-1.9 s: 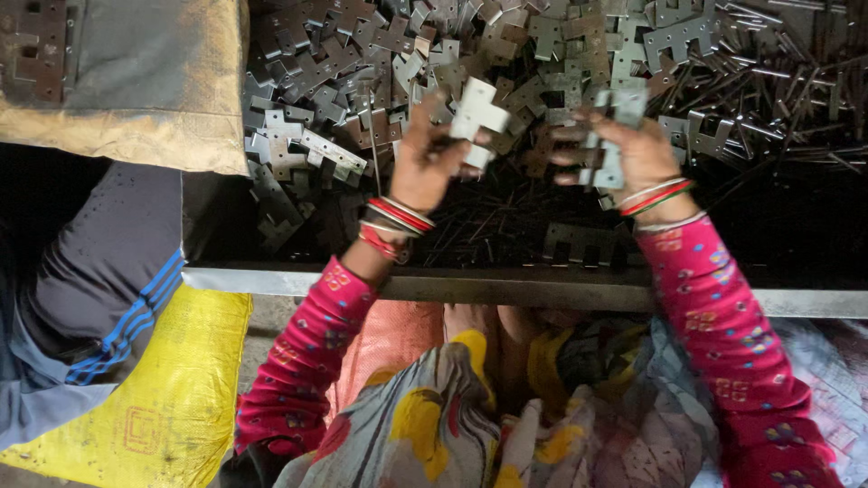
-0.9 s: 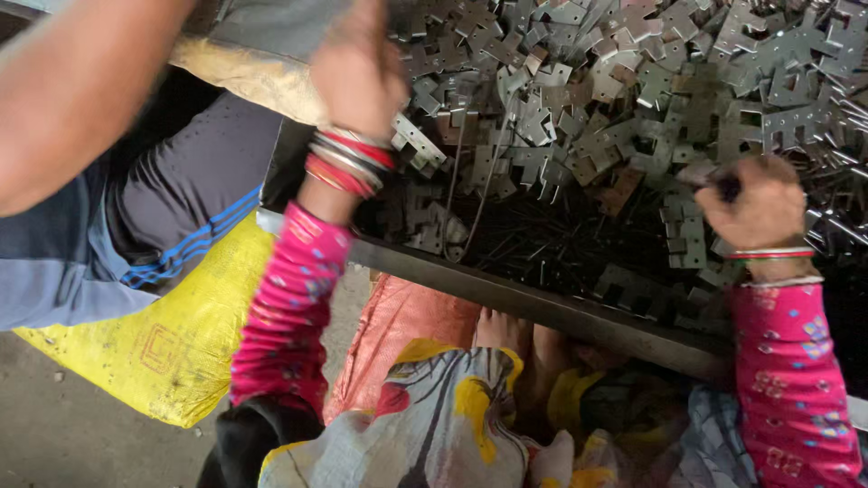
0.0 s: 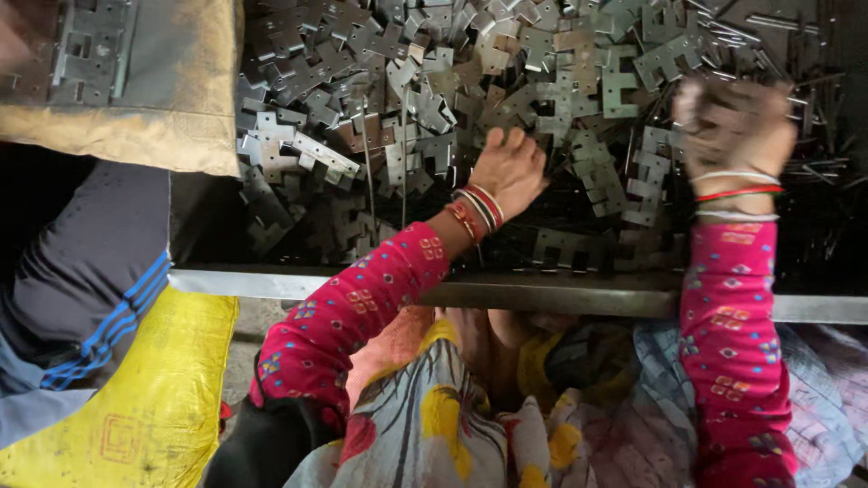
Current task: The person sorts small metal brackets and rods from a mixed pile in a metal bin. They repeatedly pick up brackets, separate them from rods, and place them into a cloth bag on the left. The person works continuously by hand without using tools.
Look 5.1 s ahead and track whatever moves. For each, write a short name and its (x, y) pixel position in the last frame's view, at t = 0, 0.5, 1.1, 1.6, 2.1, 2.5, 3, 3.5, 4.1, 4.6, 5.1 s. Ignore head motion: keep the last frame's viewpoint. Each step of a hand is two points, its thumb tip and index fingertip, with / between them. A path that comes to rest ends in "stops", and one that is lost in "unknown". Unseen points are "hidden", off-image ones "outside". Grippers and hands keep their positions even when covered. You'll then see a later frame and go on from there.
notched metal hinge leaf: (726, 111) (610, 111) (673, 122) (546, 136) hidden hidden hidden (55, 47) hidden hidden hidden
notched metal hinge leaf: hidden (517, 123) (551, 167) (530, 140) hidden hidden hidden (42, 49) hidden hidden hidden
notched metal hinge leaf: hidden hidden hidden hidden (604, 166) (610, 168) (756, 108) (587, 172) (664, 144) (391, 37) hidden
notched metal hinge leaf: hidden hidden hidden hidden hidden hidden (574, 101) (517, 131) (505, 91) (385, 35) hidden
left hand: (541, 184)/(529, 164) (513, 141)/(512, 121) (527, 173)/(526, 153) (533, 172)/(519, 125) (159, 39)/(161, 38) (300, 50)/(282, 19) (566, 137)/(571, 125) (506, 97)/(511, 92) (506, 135)/(504, 87) (376, 100)/(371, 64) (222, 67)/(185, 20)
right hand: (792, 85)/(734, 82) (578, 128)/(589, 123) (640, 103)/(624, 105) (557, 112)/(532, 117) (596, 158)/(625, 132) (602, 160)/(628, 133) (785, 92)/(752, 89) (571, 204)/(583, 181) (659, 125)/(648, 116) (589, 170)/(612, 147) (607, 169)/(619, 147)

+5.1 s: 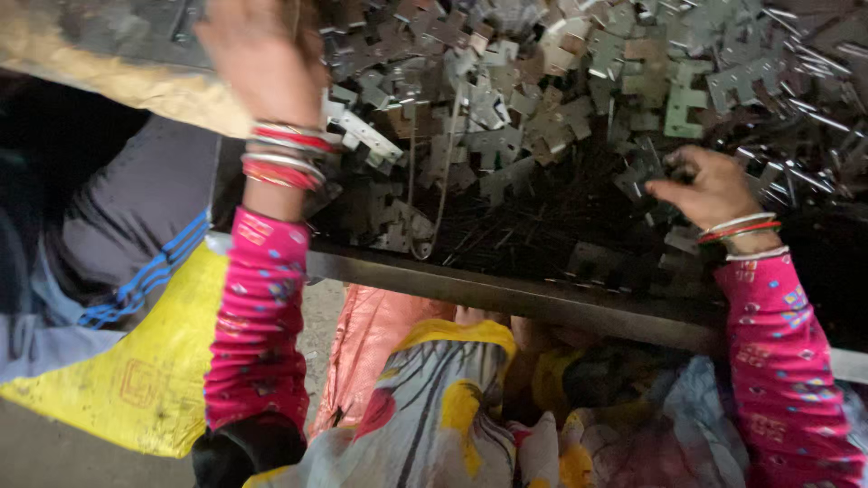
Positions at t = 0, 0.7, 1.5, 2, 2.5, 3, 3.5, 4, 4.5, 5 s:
notched metal hinge leaf: (651, 176) (647, 148) (686, 156) (449, 54) (311, 39) (180, 25) (180, 25) (180, 25) hidden hidden
notched metal hinge leaf: hidden (507, 142) (525, 140) (441, 51) (296, 38) (157, 25) (157, 25) (157, 25) hidden hidden
notched metal hinge leaf: hidden hidden hidden hidden hidden (826, 101) (545, 200) (732, 132) (636, 165) (423, 36)
notched metal hinge leaf: hidden hidden hidden hidden hidden hidden hidden (494, 140) (490, 135) (416, 32)
left hand: (293, 40)/outside (522, 175)/(517, 168) (520, 145)/(517, 127) (421, 104)/(414, 68) (229, 0)/outside (522, 175)/(524, 132) (479, 147)/(503, 119) (498, 163)/(494, 134) (486, 98)/(482, 95) (375, 94)/(374, 52)
right hand: (654, 189)/(668, 169) (631, 164)/(628, 150) (663, 144)/(643, 135) (605, 178)/(632, 155) (632, 196)/(649, 172) (831, 156)/(821, 123) (558, 213)/(555, 200) (692, 124)/(703, 120) (620, 161)/(605, 144) (629, 152)/(663, 130)

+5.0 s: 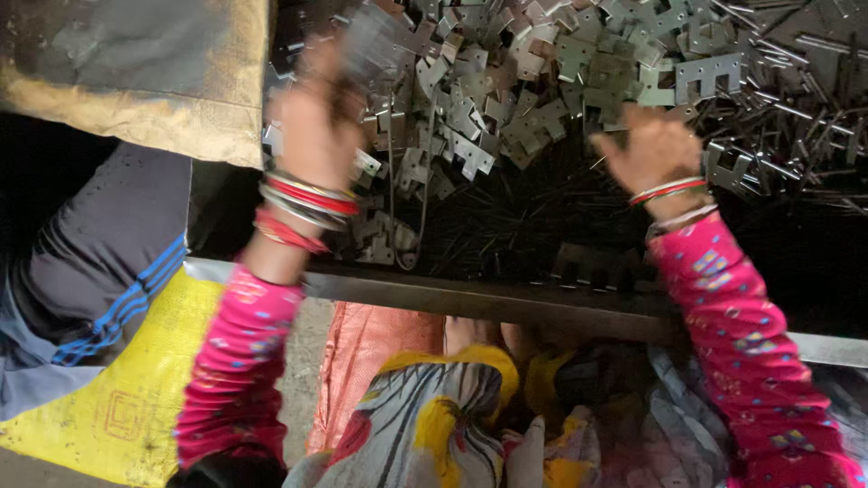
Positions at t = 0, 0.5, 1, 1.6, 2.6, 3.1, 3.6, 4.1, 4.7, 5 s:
notched metal hinge leaf: (377, 43) (121, 35) (121, 35) (121, 35) hidden hidden hidden hidden hidden hidden
notched metal hinge leaf: (369, 41) (106, 34) (106, 34) (106, 34) hidden hidden hidden hidden hidden hidden
notched metal hinge leaf: hidden (632, 111) (786, 64) (651, 102) hidden hidden (127, 44) (127, 44) (127, 44) hidden
notched metal hinge leaf: hidden hidden (531, 122) (510, 133) hidden hidden (111, 42) (111, 42) (111, 42) hidden
notched metal hinge leaf: hidden hidden hidden hidden hidden (705, 81) (794, 106) (558, 135) (657, 131) (520, 135)
notched metal hinge leaf: hidden hidden hidden hidden hidden hidden hidden (458, 118) (459, 90) (506, 141)
left hand: (337, 105)/(330, 63) (275, 49)/(238, 8) (521, 151)/(522, 140) (497, 147)/(483, 105) (338, 94)/(332, 47) (244, 36)/(223, 9) (505, 173)/(509, 142) (493, 165)/(502, 145) (443, 103)/(455, 79) (512, 166)/(505, 128)
right hand: (598, 143)/(630, 119) (626, 136)/(641, 109) (775, 95)/(766, 74) (616, 118)/(619, 120) (647, 110)/(683, 103) (690, 111)/(707, 99) (864, 73)/(835, 68) (562, 152)/(571, 127) (657, 89)/(651, 83) (512, 129)/(502, 122)

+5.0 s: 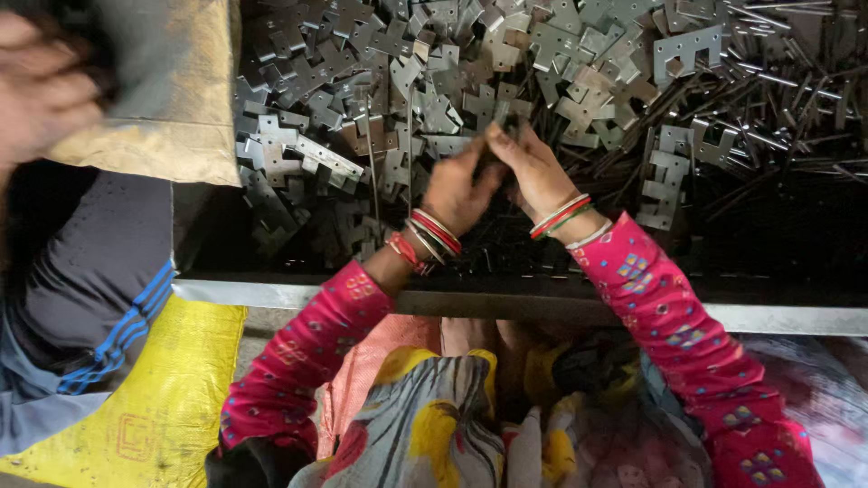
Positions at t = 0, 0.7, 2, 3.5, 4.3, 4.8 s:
notched metal hinge leaf: hidden (554, 118) (563, 149) (104, 61) stops
notched metal hinge leaf: hidden hidden (516, 50) (84, 58) stops
notched metal hinge leaf: hidden hidden hidden (648, 155) (508, 176) (642, 139)
notched metal hinge leaf: hidden hidden hidden hidden (454, 141) (451, 120)
left hand: (498, 167)/(490, 130) (95, 50)/(47, 31) (485, 57)/(495, 51) (340, 112)/(338, 96) (425, 125)/(425, 101) (448, 142)/(445, 108)
right hand: (496, 131)/(486, 123) (578, 158)/(571, 118) (578, 160)/(578, 139) (669, 121)/(675, 107) (518, 190)/(528, 167) (643, 112)/(617, 107)

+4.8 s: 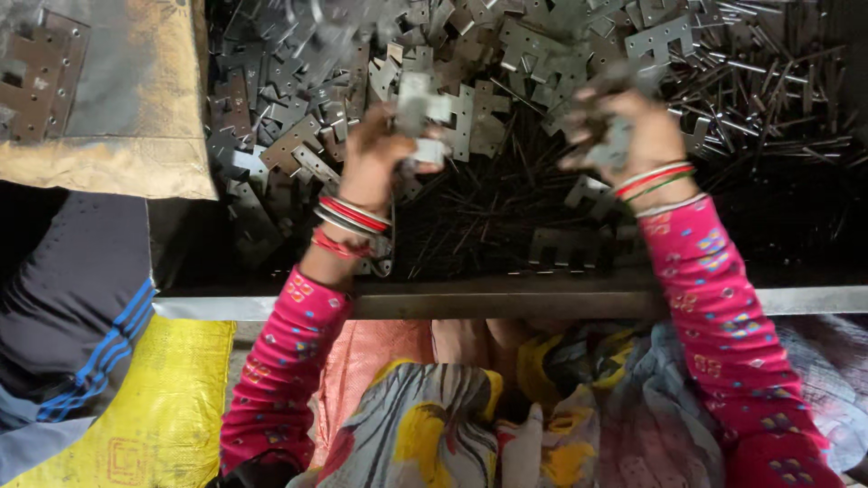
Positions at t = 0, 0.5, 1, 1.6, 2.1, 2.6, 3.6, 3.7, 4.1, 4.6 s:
notched metal hinge leaf: (613, 129) (447, 140) (285, 120) (74, 94) hidden hidden hidden hidden hidden hidden
notched metal hinge leaf: (419, 119) (435, 137) (266, 120) (46, 99) hidden hidden hidden hidden hidden hidden
notched metal hinge leaf: hidden hidden (600, 128) (724, 117) (536, 166) (657, 142) hidden hidden hidden hidden
notched metal hinge leaf: hidden hidden hidden hidden (437, 91) (428, 124) hidden hidden hidden hidden
notched metal hinge leaf: (566, 247) (566, 247) (566, 247) (566, 247) (566, 247) (566, 247) (557, 250) (554, 237) (641, 126) (484, 226)
left hand: (418, 142)/(413, 107) (430, 163)/(422, 124) (99, 72)/(76, 46) (442, 143)/(452, 123) (459, 111)/(441, 114) (427, 119)/(434, 108) (81, 71)/(75, 68) (151, 68)/(108, 47) (444, 136)/(452, 110) (411, 152)/(405, 138)
right hand: (612, 101)/(587, 97) (576, 189)/(592, 165) (619, 124)/(624, 126) (744, 84)/(729, 71) (538, 181)/(557, 167) (655, 102)/(634, 103) (552, 254)/(548, 221) (546, 248)/(545, 222) (670, 106)/(644, 111) (500, 238)/(495, 209)

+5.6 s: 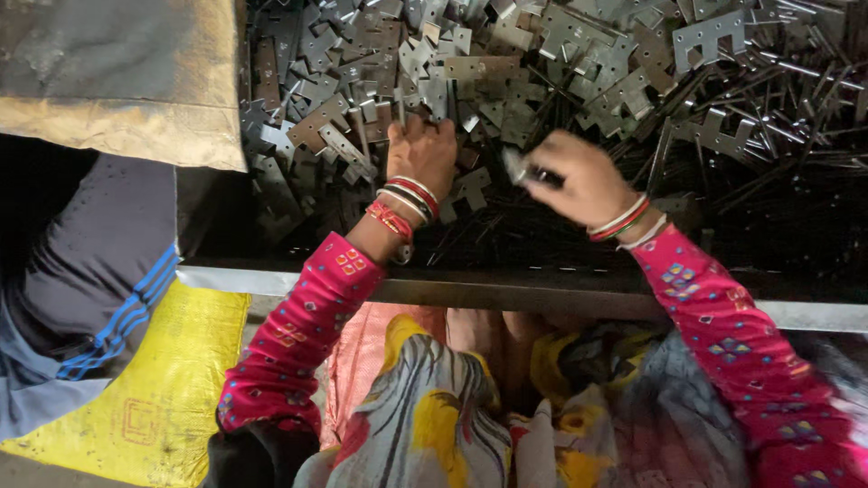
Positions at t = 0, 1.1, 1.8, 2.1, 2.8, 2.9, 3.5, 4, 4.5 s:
notched metal hinge leaf: (519, 165) (546, 147) (521, 140) (528, 142) (351, 107) (321, 102) (103, 59) stops
notched metal hinge leaf: (431, 106) (533, 152) (519, 134) (524, 137) (342, 105) (311, 99) (87, 59) stops
notched metal hinge leaf: hidden hidden hidden (675, 159) (672, 138) (642, 136) (587, 153) (558, 175) (600, 153)
left hand: (449, 161)/(442, 135) (539, 173)/(523, 132) (496, 162)/(500, 140) (506, 156)/(511, 139) (129, 42)/(115, 32) (202, 55)/(187, 30) (456, 190)/(456, 176) (458, 183)/(460, 173) (457, 182)/(461, 170)
right hand: (532, 189)/(534, 170) (561, 124)/(545, 119) (668, 214)/(667, 189) (654, 172)/(664, 157) (694, 133)/(691, 128) (704, 129)/(692, 131) (588, 182)/(573, 164) (538, 188)/(538, 178) (581, 147)/(567, 149)

